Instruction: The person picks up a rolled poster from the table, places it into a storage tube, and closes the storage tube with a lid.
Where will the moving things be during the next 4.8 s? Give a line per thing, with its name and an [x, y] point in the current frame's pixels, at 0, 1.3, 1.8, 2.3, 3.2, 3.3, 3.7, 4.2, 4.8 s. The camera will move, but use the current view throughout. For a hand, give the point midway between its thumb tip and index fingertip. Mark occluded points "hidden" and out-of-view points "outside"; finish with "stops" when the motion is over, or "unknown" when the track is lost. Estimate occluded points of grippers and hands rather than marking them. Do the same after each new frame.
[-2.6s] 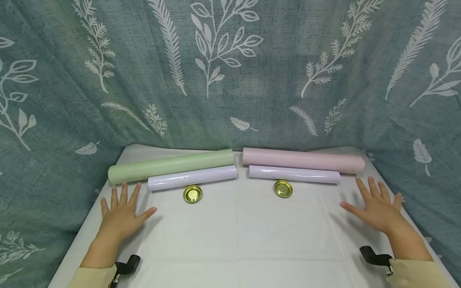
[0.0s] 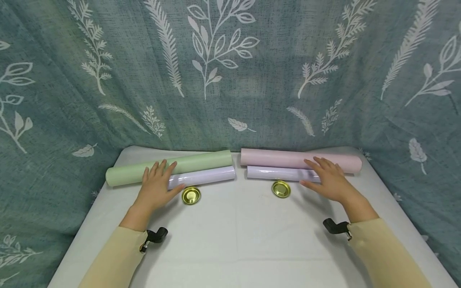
light green storage tube: [169, 166] [169, 166] [169, 166] [169, 168] [170, 167] [170, 167] [166, 167] [160, 166] [159, 169]
rolled lavender-white poster: [292, 174] [292, 174] [292, 174] [292, 174] [295, 174] [294, 174] [296, 173] [297, 169] [296, 165]
left hand: [187, 172] [193, 160] [191, 158] [190, 161] [192, 161] [193, 162] [189, 160] [184, 160] [183, 164]
right hand: [306, 170] [294, 170] [293, 171] [293, 172] [294, 172] [294, 172] [295, 170] [297, 167] [297, 164]

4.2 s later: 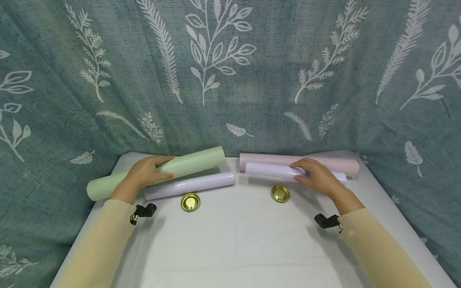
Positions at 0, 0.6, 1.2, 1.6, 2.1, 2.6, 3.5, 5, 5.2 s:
light green storage tube: [158, 172] [158, 175] [165, 178] [170, 181] [171, 184] [174, 186] [180, 189] stops
rolled lavender-white poster: [295, 173] [295, 169] [289, 171] [282, 173] [278, 170] [272, 172] [266, 175] stops
left hand: [182, 165] [182, 169] [185, 175] [190, 178] [190, 178] [196, 181] [201, 183] stops
right hand: [295, 171] [295, 168] [291, 171] [284, 173] [279, 170] [274, 173] [268, 177] [285, 167] [292, 167]

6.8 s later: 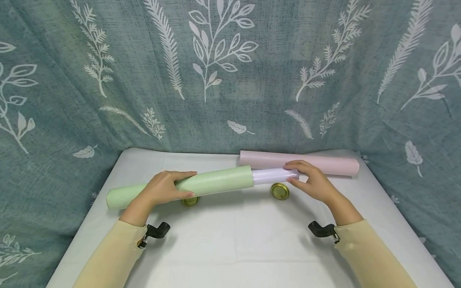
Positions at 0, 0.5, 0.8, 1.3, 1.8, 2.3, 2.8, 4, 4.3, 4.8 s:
right hand: [289, 173] [288, 173] [287, 172] [285, 173] [279, 175] [270, 178] [263, 180] [274, 176] [283, 175] [284, 181]

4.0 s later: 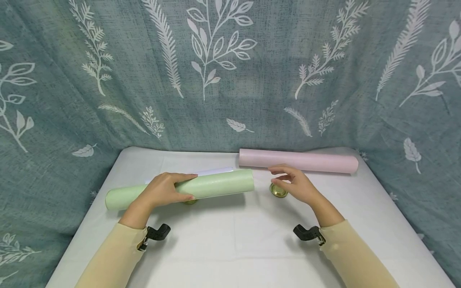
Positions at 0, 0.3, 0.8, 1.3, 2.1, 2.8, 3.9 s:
round gold lid: [279, 190] [279, 190] [279, 190] [279, 189] [278, 189] [282, 184] [276, 175]
right hand: [274, 174] [282, 173] [283, 179] [281, 183] [278, 186] [280, 183] [277, 174]

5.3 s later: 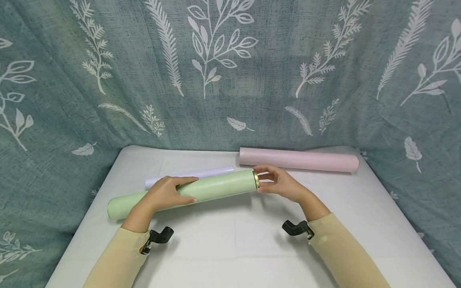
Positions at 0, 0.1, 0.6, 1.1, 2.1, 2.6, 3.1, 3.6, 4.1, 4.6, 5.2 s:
light green storage tube: [183, 194] [183, 194] [182, 193] [182, 194] [182, 194] [182, 194] [184, 195] [179, 190] [170, 182] [165, 170] [165, 164]
round gold lid: [256, 179] [256, 179] [255, 179] [254, 180] [254, 180] [255, 181] [256, 183] [253, 178] [243, 170] hidden hidden
left hand: [204, 188] [204, 188] [204, 189] [205, 189] [205, 190] [205, 190] [207, 191] [203, 187] [195, 178] [191, 166] [191, 160]
right hand: [260, 178] [259, 179] [258, 179] [257, 179] [257, 179] [256, 180] [257, 181] [259, 177] [278, 167] [292, 158] [296, 153]

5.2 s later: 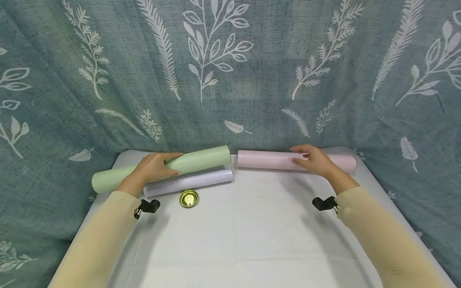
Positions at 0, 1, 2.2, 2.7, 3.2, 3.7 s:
pink storage tube: [297, 162] [297, 162] [296, 161] [299, 167] [301, 170] [300, 174]
left hand: [189, 163] [190, 164] [187, 164] [191, 167] [191, 177] [186, 182]
right hand: [294, 154] [293, 156] [290, 159] [292, 163] [293, 166] [290, 170]

